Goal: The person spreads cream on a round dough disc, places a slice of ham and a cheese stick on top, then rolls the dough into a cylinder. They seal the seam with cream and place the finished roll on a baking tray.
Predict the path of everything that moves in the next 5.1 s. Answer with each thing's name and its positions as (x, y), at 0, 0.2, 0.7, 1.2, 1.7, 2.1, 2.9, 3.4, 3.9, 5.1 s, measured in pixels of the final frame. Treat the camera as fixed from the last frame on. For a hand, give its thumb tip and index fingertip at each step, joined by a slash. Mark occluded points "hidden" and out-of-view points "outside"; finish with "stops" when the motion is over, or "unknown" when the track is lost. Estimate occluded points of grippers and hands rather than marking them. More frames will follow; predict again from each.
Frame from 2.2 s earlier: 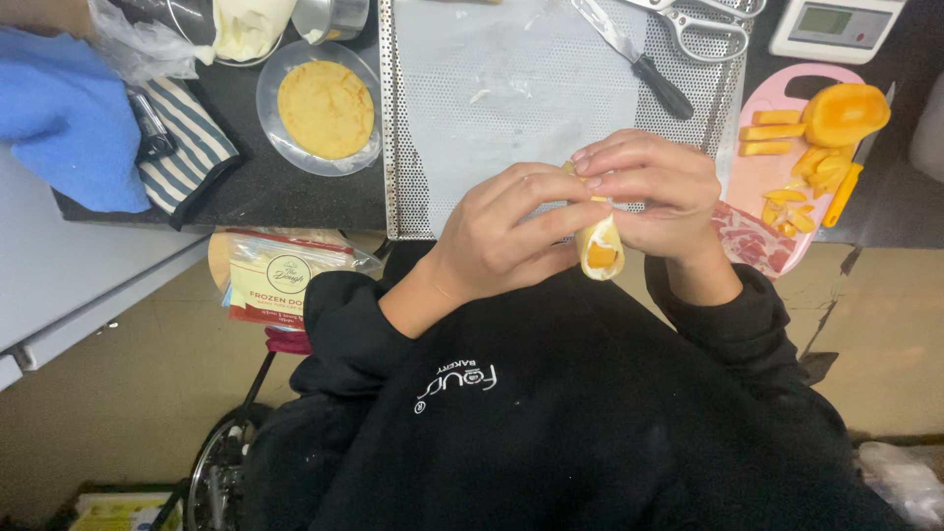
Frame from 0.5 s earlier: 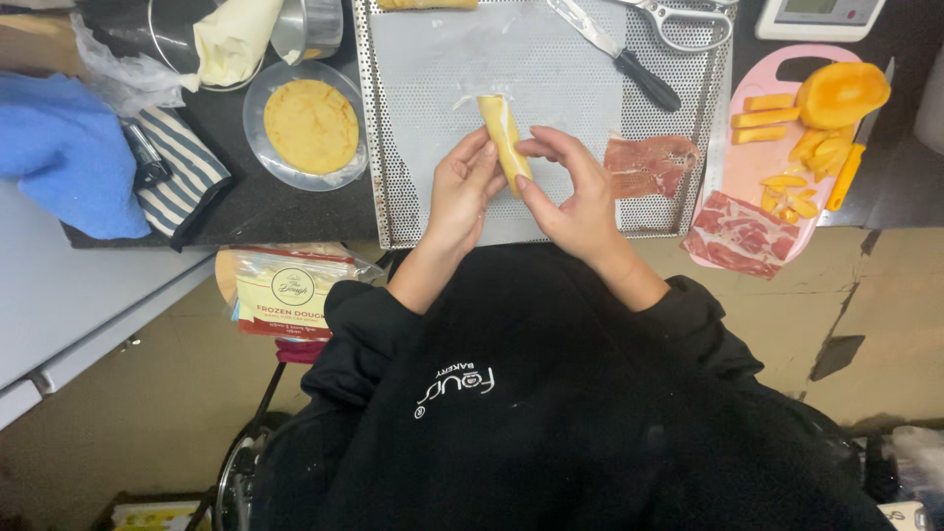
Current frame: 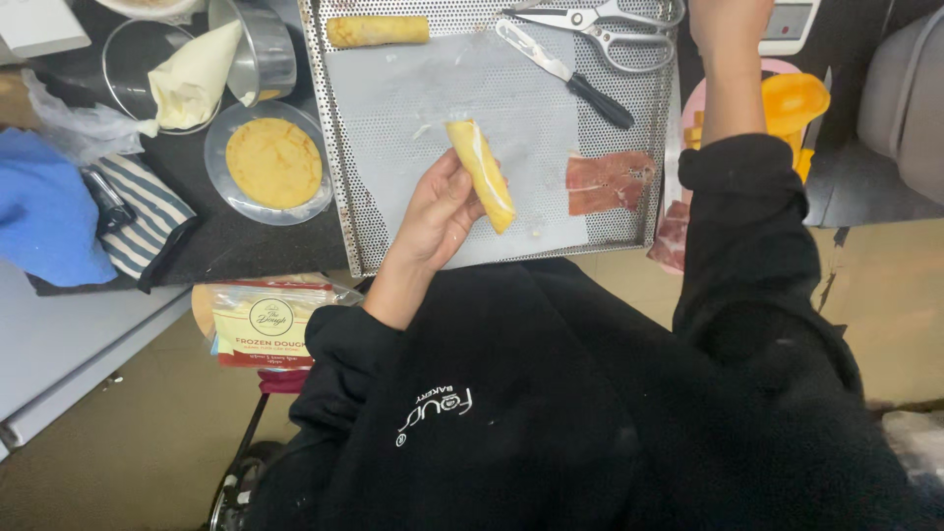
filled yellow dough roll: (481, 176) (482, 178) (486, 155) (527, 156) (508, 181) (512, 188) (510, 194) (509, 187) (495, 174) (516, 192)
crumpled white tissue: hidden hidden (601, 154) (570, 212) (594, 204) (572, 206) (521, 229) (533, 236) (521, 264) (548, 217)
left hand: (465, 174)/(483, 143) (475, 195)/(479, 152) (489, 184)/(477, 140) (503, 171)/(509, 154) (516, 208)/(511, 156) (521, 215)/(510, 151) (519, 214)/(504, 159) (515, 205)/(499, 148) (508, 191)/(483, 137) (512, 209)/(511, 148)

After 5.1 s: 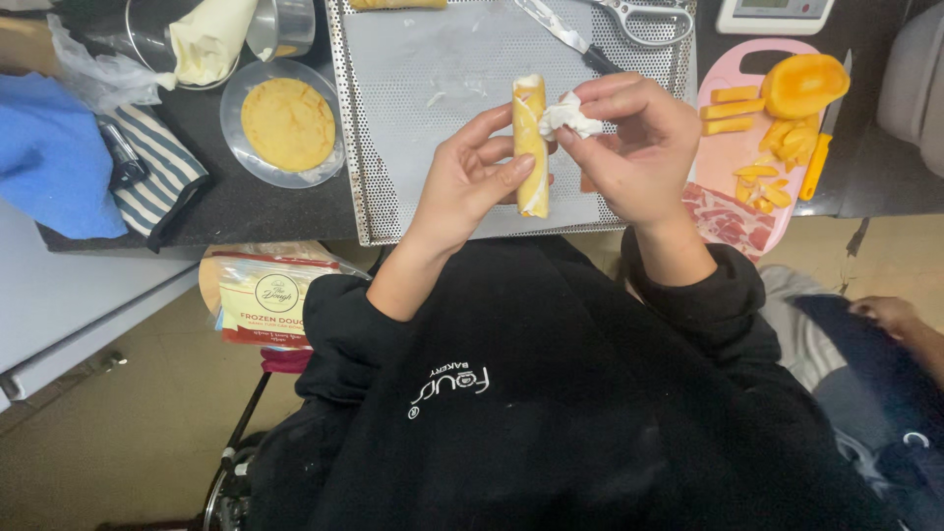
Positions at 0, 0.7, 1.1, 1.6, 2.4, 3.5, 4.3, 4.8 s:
filled yellow dough roll: (531, 146) (503, 118) (457, 121) (463, 132) (520, 179) (513, 161) (492, 125) (487, 122)
crumpled white tissue: (569, 118) (536, 198) (532, 66) outside hidden hidden hidden hidden
black-handled metal spatula: (583, 49) (583, 49) (583, 49) (575, 36) (665, 130) (639, 160) (637, 184) (634, 169)
left hand: (527, 161)/(527, 103) (508, 134)/(490, 82) (458, 129)/(445, 89) (461, 142)/(454, 100) (525, 189)/(522, 138) (511, 170)/(508, 117) (497, 145)/(474, 86) (495, 145)/(465, 82)
right hand: (565, 131)/(588, 116) (545, 199)/(559, 185) (524, 65)/(536, 53) (584, 61)/(582, 39) (685, 120)/(688, 123) (663, 151)/(655, 146) (638, 168)/(629, 159) (639, 174)/(640, 161)

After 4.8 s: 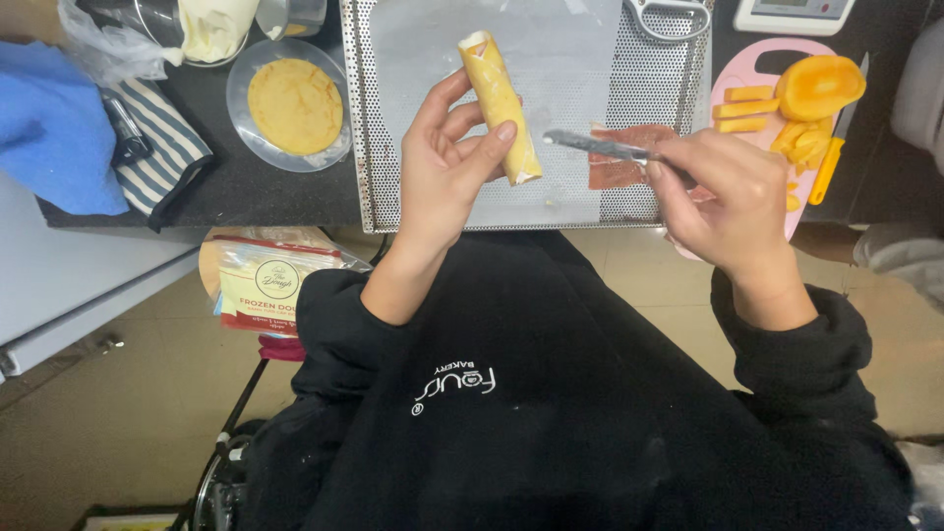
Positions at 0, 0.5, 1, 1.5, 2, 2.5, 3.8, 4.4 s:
filled yellow dough roll: (500, 108) (499, 104) (507, 106) (496, 96) (491, 94) (494, 94) (454, 136) (526, 134)
black-handled metal spatula: (653, 156) (634, 169) (636, 166) (632, 165) (620, 194) (636, 183) (696, 76) (640, 51)
left hand: (508, 131)/(479, 66) (508, 129)/(478, 63) (512, 133)/(488, 63) (514, 128)/(468, 54) (507, 123)/(461, 53) (513, 124)/(463, 53) (459, 148)/(445, 104) (527, 155)/(520, 99)
right hand: (653, 167)/(655, 153) (637, 180)/(641, 167) (636, 175)/(637, 160) (636, 176)/(638, 161) (628, 198)/(639, 187) (648, 183)/(651, 173) (696, 100)/(699, 70) (639, 67)/(640, 42)

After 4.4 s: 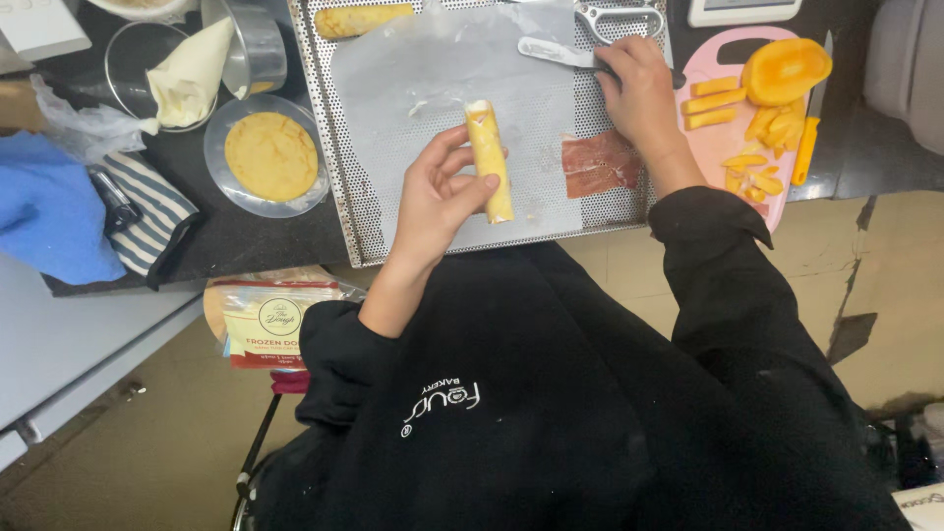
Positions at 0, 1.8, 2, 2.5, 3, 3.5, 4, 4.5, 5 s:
filled yellow dough roll: (490, 161) (395, 180) (412, 178) (427, 182) (424, 182) (417, 177) (401, 171) stops
crumpled white tissue: hidden hidden (471, 35) (445, 171) (433, 159) (454, 154) (457, 181) (435, 221) (459, 179)
left hand: (493, 181)/(480, 127) (403, 199)/(378, 150) (418, 202)/(393, 147) (439, 205)/(413, 142) (438, 206)/(410, 144) (427, 200)/(400, 141) (403, 189)/(386, 134) (404, 188)/(383, 131) (398, 192)/(381, 134)
right hand: (600, 75)/(597, 51) outside (480, 57)/(485, 21) (428, 177)/(441, 166) (425, 161)/(433, 154) (459, 162)/(465, 146) (448, 192)/(459, 174) (430, 215)/(442, 211) (461, 184)/(461, 154)

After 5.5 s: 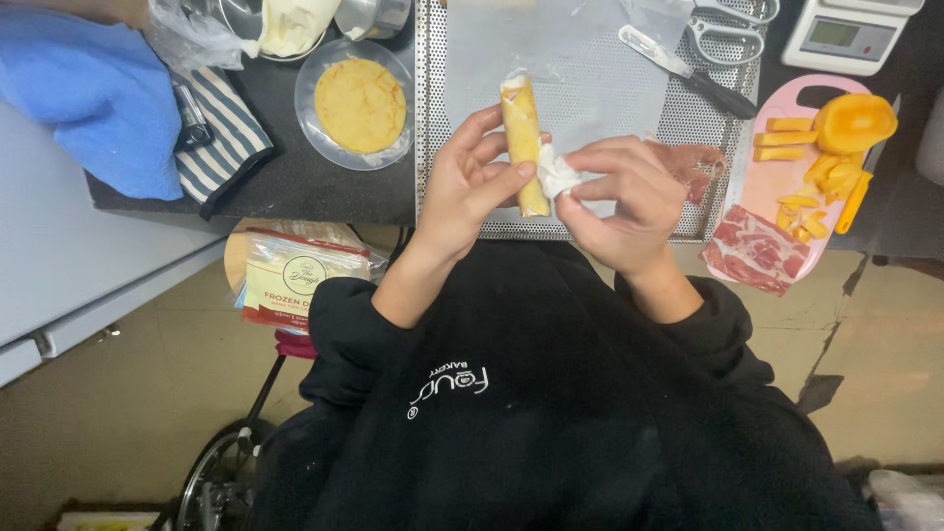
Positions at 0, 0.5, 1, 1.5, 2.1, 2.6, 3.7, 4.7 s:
filled yellow dough roll: (524, 146) (526, 146) (533, 145) (545, 143) (513, 124) (543, 126) (570, 131) (562, 126)
crumpled white tissue: (556, 173) (603, 147) (580, 129) (576, 116) (726, 72) (690, 93) stops
left hand: (527, 168)/(518, 105) (525, 166)/(523, 105) (532, 165)/(531, 101) (544, 162)/(541, 103) (518, 143)/(512, 93) (545, 140)/(544, 95) (570, 139)/(575, 100) (564, 149)/(556, 114)
right hand: (557, 187)/(580, 190) (607, 164)/(626, 132) (580, 151)/(619, 137) (576, 138)/(613, 139) (725, 88)/(742, 75) (699, 104)/(716, 65) (599, 283)/(668, 190) (566, 172)/(582, 142)

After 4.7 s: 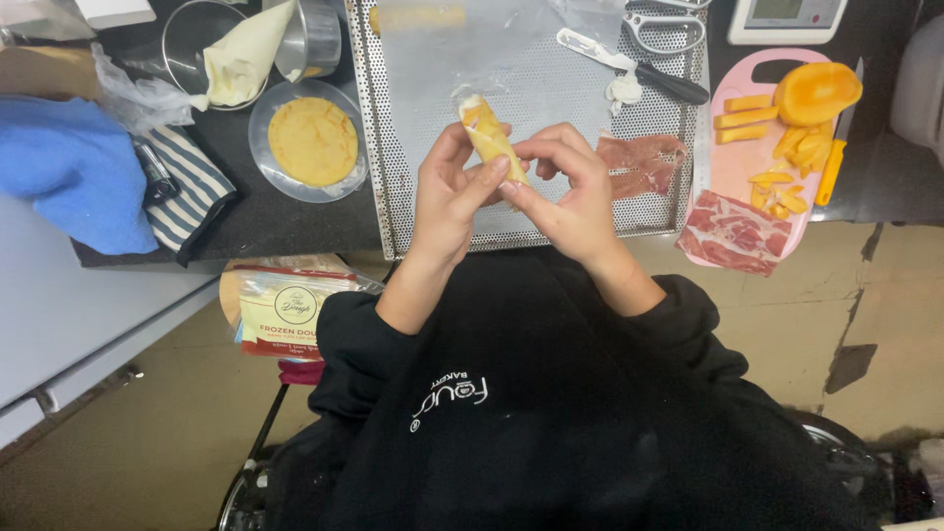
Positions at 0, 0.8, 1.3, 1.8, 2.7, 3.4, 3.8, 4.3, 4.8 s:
filled yellow dough roll: (493, 142) (516, 136) (518, 137) (521, 155) (521, 163) (519, 164) (519, 159) (529, 153) (543, 130)
left hand: (498, 164)/(490, 130) (483, 141)/(500, 127) (485, 156)/(500, 134) (516, 177)/(508, 132) (512, 179)/(509, 140) (494, 168)/(500, 135) (511, 180)/(503, 134) (521, 169)/(514, 124) (535, 137)/(532, 101)
right hand: (503, 186)/(514, 155) (520, 168)/(529, 132) (522, 165)/(536, 133) (525, 181)/(532, 152) (527, 189)/(535, 159) (529, 196)/(532, 159) (530, 189)/(531, 155) (537, 185)/(543, 149) (659, 171)/(668, 129)

